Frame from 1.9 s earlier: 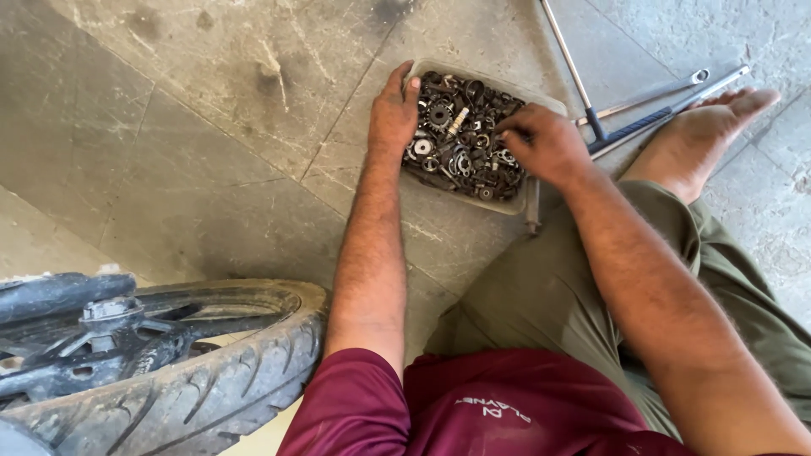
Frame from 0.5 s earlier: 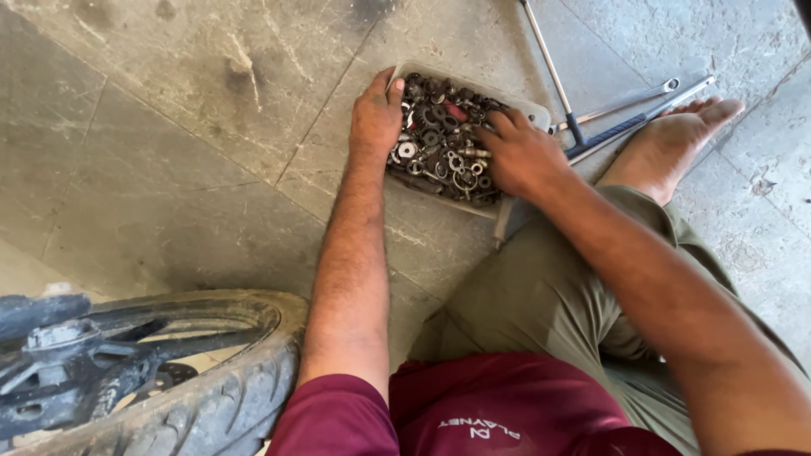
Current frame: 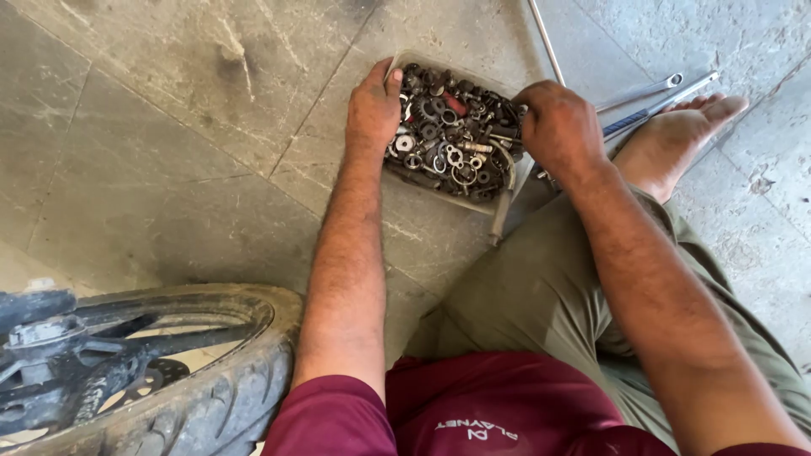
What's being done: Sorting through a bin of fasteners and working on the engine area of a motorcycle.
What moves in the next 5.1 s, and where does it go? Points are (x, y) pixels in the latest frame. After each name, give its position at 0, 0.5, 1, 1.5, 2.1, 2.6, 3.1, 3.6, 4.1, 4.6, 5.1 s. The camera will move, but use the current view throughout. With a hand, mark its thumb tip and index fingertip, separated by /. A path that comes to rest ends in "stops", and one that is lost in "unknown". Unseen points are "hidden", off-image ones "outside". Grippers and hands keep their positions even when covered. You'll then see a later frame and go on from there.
right hand: (532, 113)/(519, 105) (542, 125)/(519, 120) (463, 137)/(429, 109) (508, 156)/(499, 141) (478, 157)/(467, 135) (453, 149)/(440, 125) (500, 142)/(495, 125) (479, 148)/(464, 128) (459, 137)/(447, 121) (476, 144)/(478, 121) (464, 122)/(471, 105)

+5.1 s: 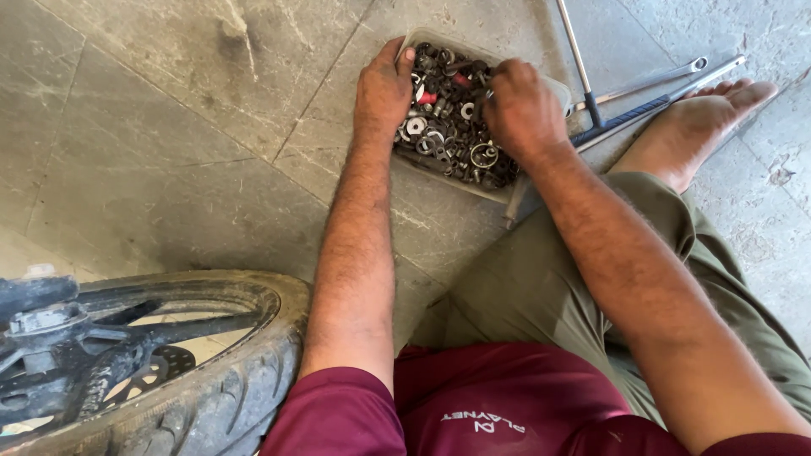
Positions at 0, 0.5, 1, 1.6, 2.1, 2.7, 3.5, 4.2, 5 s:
right hand: (484, 106)/(492, 88) (466, 158)/(470, 119) (491, 118)/(484, 90) (519, 96)/(511, 62) (483, 143)/(483, 95) (469, 154)/(468, 112) (462, 155)/(458, 105) (489, 115)/(468, 103) (472, 159)/(473, 142)

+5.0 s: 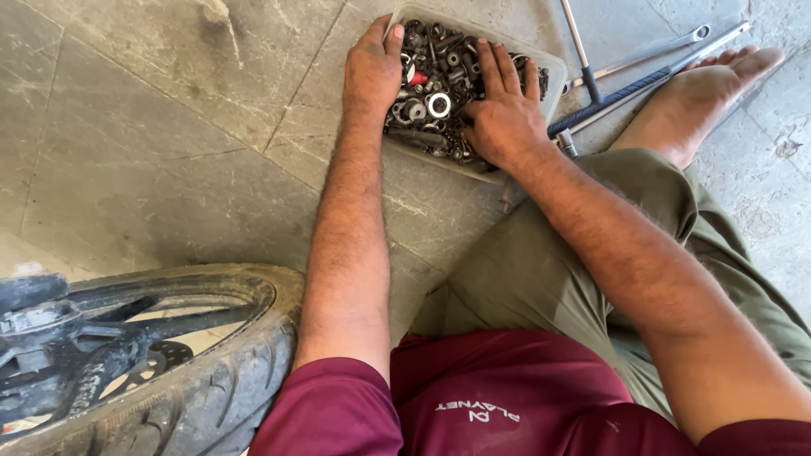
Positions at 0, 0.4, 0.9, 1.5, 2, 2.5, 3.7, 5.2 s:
small dark bolt: hidden hidden (474, 110) (511, 72) (510, 54) hidden hidden hidden
right hand: (467, 140)/(468, 122) (469, 142)/(469, 123) (476, 125)/(468, 107) (517, 66)/(504, 52) (510, 60)/(508, 41) (472, 88)/(464, 67) (470, 120)/(462, 105) (493, 89)/(479, 75)

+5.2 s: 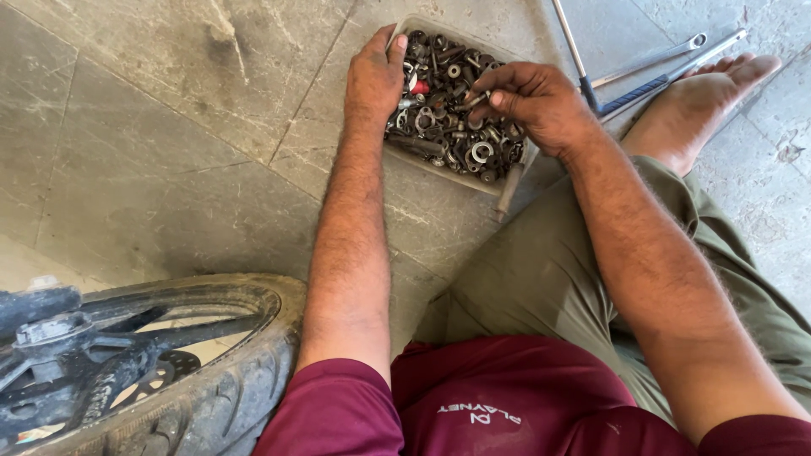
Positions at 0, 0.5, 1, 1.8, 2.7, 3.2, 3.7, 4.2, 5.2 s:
black rectangular block: hidden hidden hidden hidden (483, 109) (538, 69) (508, 15) stops
right hand: (491, 99)/(478, 86) (490, 116)/(472, 104) (465, 126)/(464, 116) (480, 157)/(484, 145) (497, 132)/(498, 107) (515, 69)/(517, 48) (462, 164)/(450, 140) (477, 133)/(470, 104) (462, 121)/(458, 111)

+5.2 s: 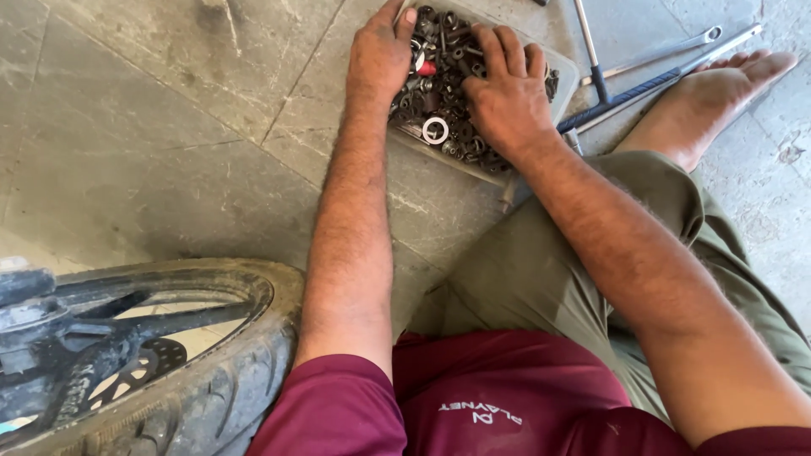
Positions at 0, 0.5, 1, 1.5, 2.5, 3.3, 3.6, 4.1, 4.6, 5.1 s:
right hand: (476, 108)/(472, 97) (461, 110)/(464, 65) (467, 92)/(475, 86) (475, 95)/(474, 87) (480, 97)/(441, 83) (470, 113)/(445, 76) (489, 124)/(481, 113) (448, 118)/(417, 86) (448, 89)/(434, 49) (478, 136)/(463, 107)

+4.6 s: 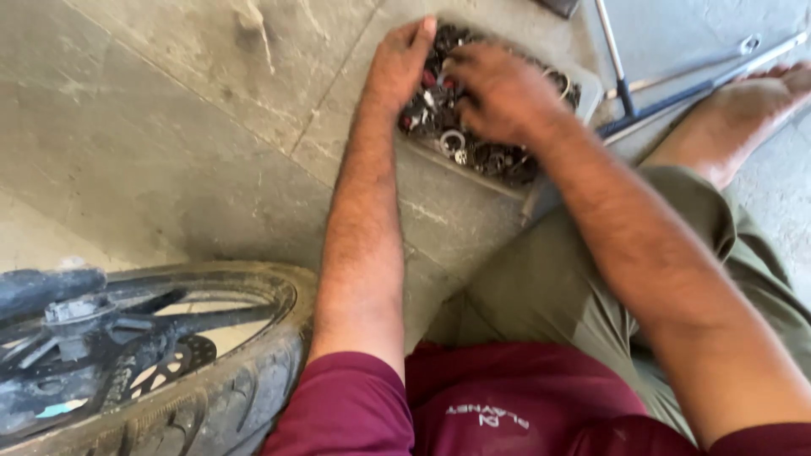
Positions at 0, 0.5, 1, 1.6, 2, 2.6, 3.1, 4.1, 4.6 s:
right hand: (465, 105)/(452, 67) (493, 149)/(479, 122) (444, 150)/(425, 113) (518, 166)/(502, 143) (456, 146)/(438, 118) (496, 174)/(491, 152) (479, 172)/(462, 124) (457, 168)/(453, 138) (459, 163)/(459, 123)

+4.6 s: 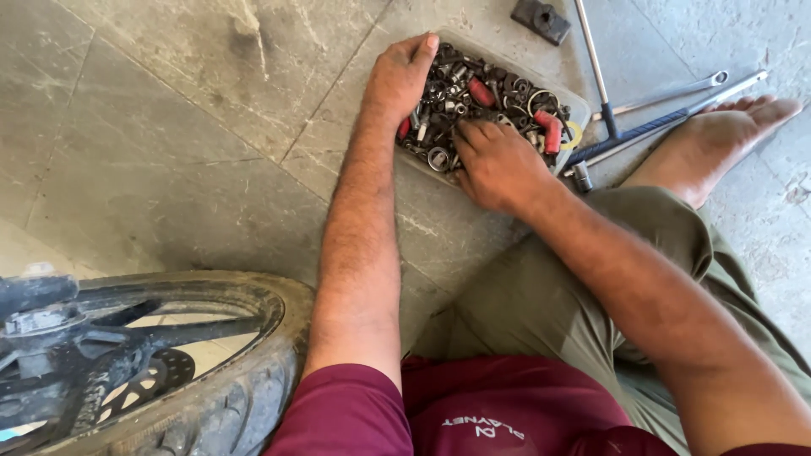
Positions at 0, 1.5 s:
right hand: (459, 172)/(461, 132) (467, 87)/(473, 75)

